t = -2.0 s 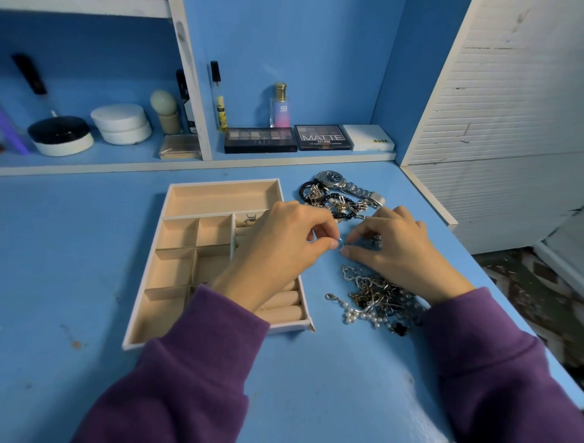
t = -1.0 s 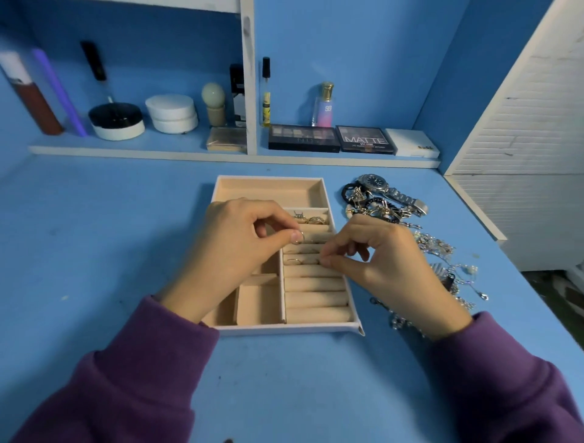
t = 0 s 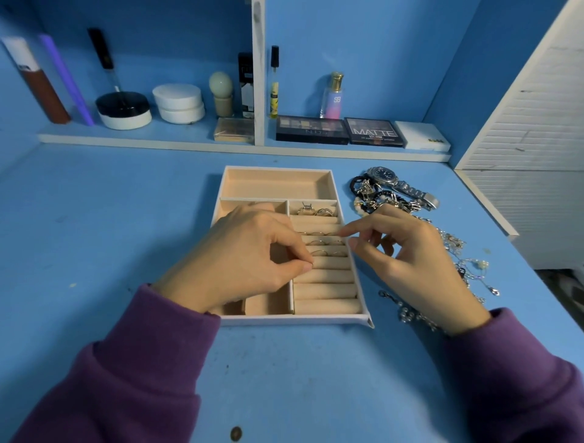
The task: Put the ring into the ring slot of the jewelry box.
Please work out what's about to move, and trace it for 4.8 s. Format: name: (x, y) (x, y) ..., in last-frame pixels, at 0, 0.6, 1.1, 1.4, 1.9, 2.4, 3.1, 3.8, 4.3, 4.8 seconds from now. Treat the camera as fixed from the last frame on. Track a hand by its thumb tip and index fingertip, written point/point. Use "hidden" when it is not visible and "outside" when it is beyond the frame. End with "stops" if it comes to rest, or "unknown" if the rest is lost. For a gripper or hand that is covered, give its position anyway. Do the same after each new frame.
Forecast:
thin silver ring: hidden hidden hidden hidden hidden hidden (414, 254) (412, 252) (411, 250) (362, 226)
thin silver ring: hidden hidden hidden hidden hidden hidden hidden hidden (418, 251) (412, 231)
left hand: (317, 263)/(319, 263) (317, 262)/(321, 264) (315, 262)/(323, 264) (315, 262)/(322, 260) (361, 229)/(366, 227) (429, 259)/(416, 246) (426, 261)/(415, 256) (421, 260)/(416, 251) (420, 256)/(416, 245) (366, 228)/(363, 226)
right hand: (353, 238)/(335, 236) (346, 250)/(335, 249) (351, 248)/(338, 245) (351, 245)/(340, 242) (435, 210)/(426, 211) (447, 233)/(431, 229) (415, 254)/(413, 243) (409, 252)/(415, 243) (415, 255)/(422, 247) (410, 233)/(407, 228)

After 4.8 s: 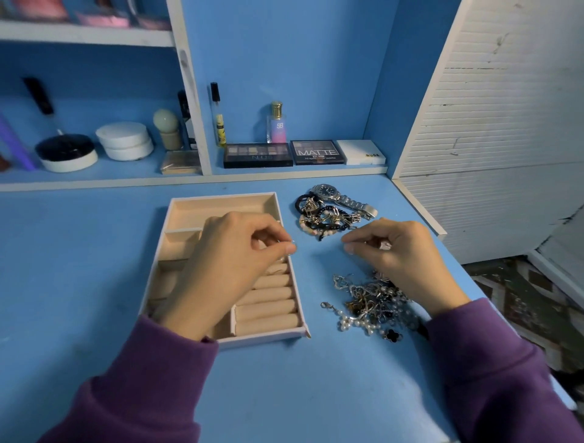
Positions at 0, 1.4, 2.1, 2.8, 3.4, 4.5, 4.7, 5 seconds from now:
thin silver ring: (295, 244) (268, 282) (266, 273) (265, 281) (265, 284) hidden hidden hidden
thin silver ring: (345, 243) (281, 278) (280, 276) (278, 281) (277, 281) hidden hidden hidden
left hand: (299, 246)/(295, 244) (267, 276)/(275, 271) (270, 272)/(269, 274) (270, 278)/(274, 277) (267, 280)/(274, 279) (270, 254)/(288, 248) (320, 249)/(332, 247) (359, 241)/(361, 222)
right hand: (344, 245)/(340, 240) (281, 274)/(274, 265) (281, 272)/(289, 273) (285, 280)/(285, 285) (290, 276)/(283, 277) (363, 221)/(350, 221) (384, 227)/(370, 227) (398, 228)/(378, 226)

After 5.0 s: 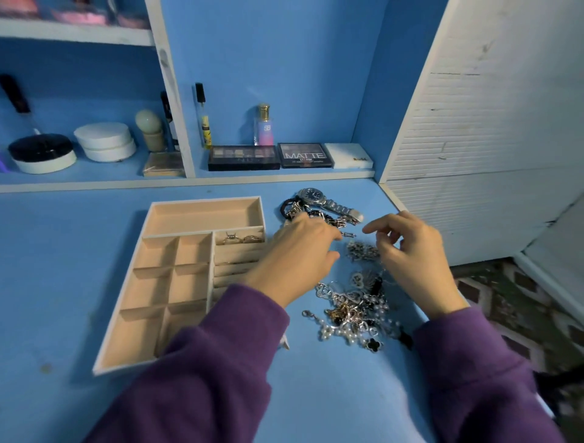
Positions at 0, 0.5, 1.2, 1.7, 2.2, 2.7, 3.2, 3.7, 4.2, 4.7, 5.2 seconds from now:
thin wire ring: hidden (337, 256) (307, 247) (306, 250) (305, 250) (292, 256) (223, 297) (222, 303) (222, 309) hidden hidden
slim ring with stone: hidden hidden hidden hidden (337, 265) (326, 256) (230, 297) (234, 302) (239, 307) (243, 309) hidden
left hand: (343, 247)/(345, 227) (341, 259)/(338, 250) (310, 238)/(312, 241) (310, 241)/(312, 242) (310, 240)/(310, 242) (298, 247)/(300, 251) (215, 297)/(217, 302) (224, 309)/(231, 313) (221, 303)/(227, 310) (227, 302)/(231, 305) (331, 278)/(344, 266)
right hand: (382, 234)/(362, 232) (386, 236)/(366, 232) (334, 280)/(336, 281) (332, 274)/(333, 260) (331, 271)/(336, 263) (327, 261)/(322, 251) (234, 300)/(232, 298) (248, 303)/(236, 300) (250, 306)/(243, 311) (278, 273)/(263, 275) (372, 252)/(347, 253)

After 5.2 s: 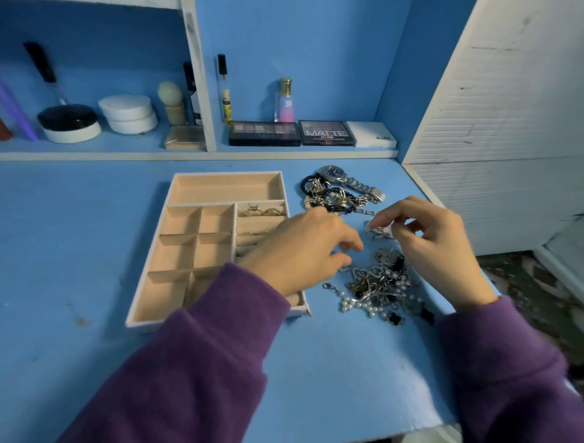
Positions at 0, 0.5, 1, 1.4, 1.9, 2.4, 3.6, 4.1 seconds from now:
plain band ring: hidden (345, 265) (353, 263) (352, 250) (355, 242) (350, 237) (344, 233) (262, 241)
spiky fan earring: hidden hidden (384, 257) (384, 257) (381, 243) (382, 243) hidden hidden
left hand: (353, 253)/(366, 242) (341, 255)/(355, 238) (362, 265)/(359, 254) (356, 253)/(359, 245) (360, 241)/(364, 238) (355, 235)/(362, 231) (346, 231)/(356, 229) (261, 242)/(265, 242)
right hand: (396, 228)/(370, 227) (398, 232)/(371, 230) (416, 226)/(387, 219) (444, 240)/(407, 241) (417, 246)/(369, 238) (426, 245)/(378, 236) (362, 258)/(364, 255) (297, 249)/(302, 249)

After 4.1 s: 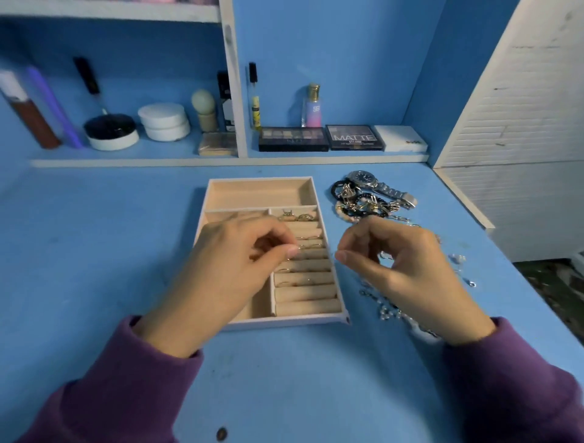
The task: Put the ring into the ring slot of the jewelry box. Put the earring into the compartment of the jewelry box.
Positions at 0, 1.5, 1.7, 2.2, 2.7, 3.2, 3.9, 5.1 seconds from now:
plain band ring: (299, 248) (310, 296) (310, 297) (308, 298) (313, 303) stops
left hand: (302, 248)/(306, 249) (311, 290)/(313, 295) (310, 294)/(315, 296) (308, 296)/(311, 299) (255, 230)/(267, 221) (198, 210)/(210, 190) (273, 194)/(280, 178) (395, 211)/(387, 208)
right hand: (336, 256)/(341, 256) (327, 283)/(320, 286) (328, 283)/(321, 288) (327, 282)/(321, 285) (329, 246)/(319, 240) (327, 242)/(304, 222) (405, 214)/(391, 212) (408, 242)/(393, 231)

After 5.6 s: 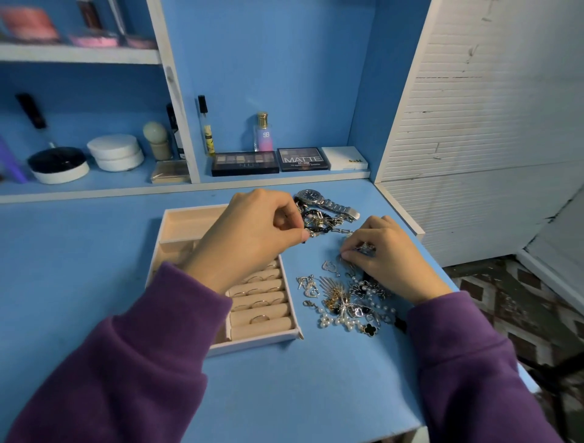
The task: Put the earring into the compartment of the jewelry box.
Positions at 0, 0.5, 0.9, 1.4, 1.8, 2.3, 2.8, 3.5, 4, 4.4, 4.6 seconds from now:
silver heart earring: (308, 234) (176, 232) (175, 251) (176, 261) stops
spiky fan earring: (345, 256) (276, 230) (210, 245) (204, 256) (199, 257) (203, 255) stops
silver heart earring: (306, 283) (306, 283) (306, 283) (306, 283) (306, 283) (306, 283) (306, 283) (309, 278) (311, 277) (238, 226) (181, 240)
silver dangling earring: (330, 268) (330, 268) (330, 268) (330, 268) (330, 268) (330, 268) (328, 267) (329, 246) (331, 244) (331, 235) (306, 228)
left hand: (313, 230)/(304, 229) (180, 230)/(175, 230) (175, 248)/(186, 246) (154, 242)/(183, 236) (156, 244)/(183, 244) (218, 237)/(239, 240) (297, 250)/(315, 255) (313, 272)/(327, 266) (314, 277)/(324, 266) (243, 229)/(246, 227) (184, 237)/(186, 233)
right hand: (340, 254)/(338, 252) (275, 220)/(272, 222) (206, 234)/(206, 235) (204, 249)/(200, 244) (216, 242)/(208, 262) (313, 232)/(292, 241) (324, 270)/(324, 266) (327, 250)/(327, 247) (329, 249)/(328, 245) (329, 238)/(329, 234) (303, 232)/(297, 219)

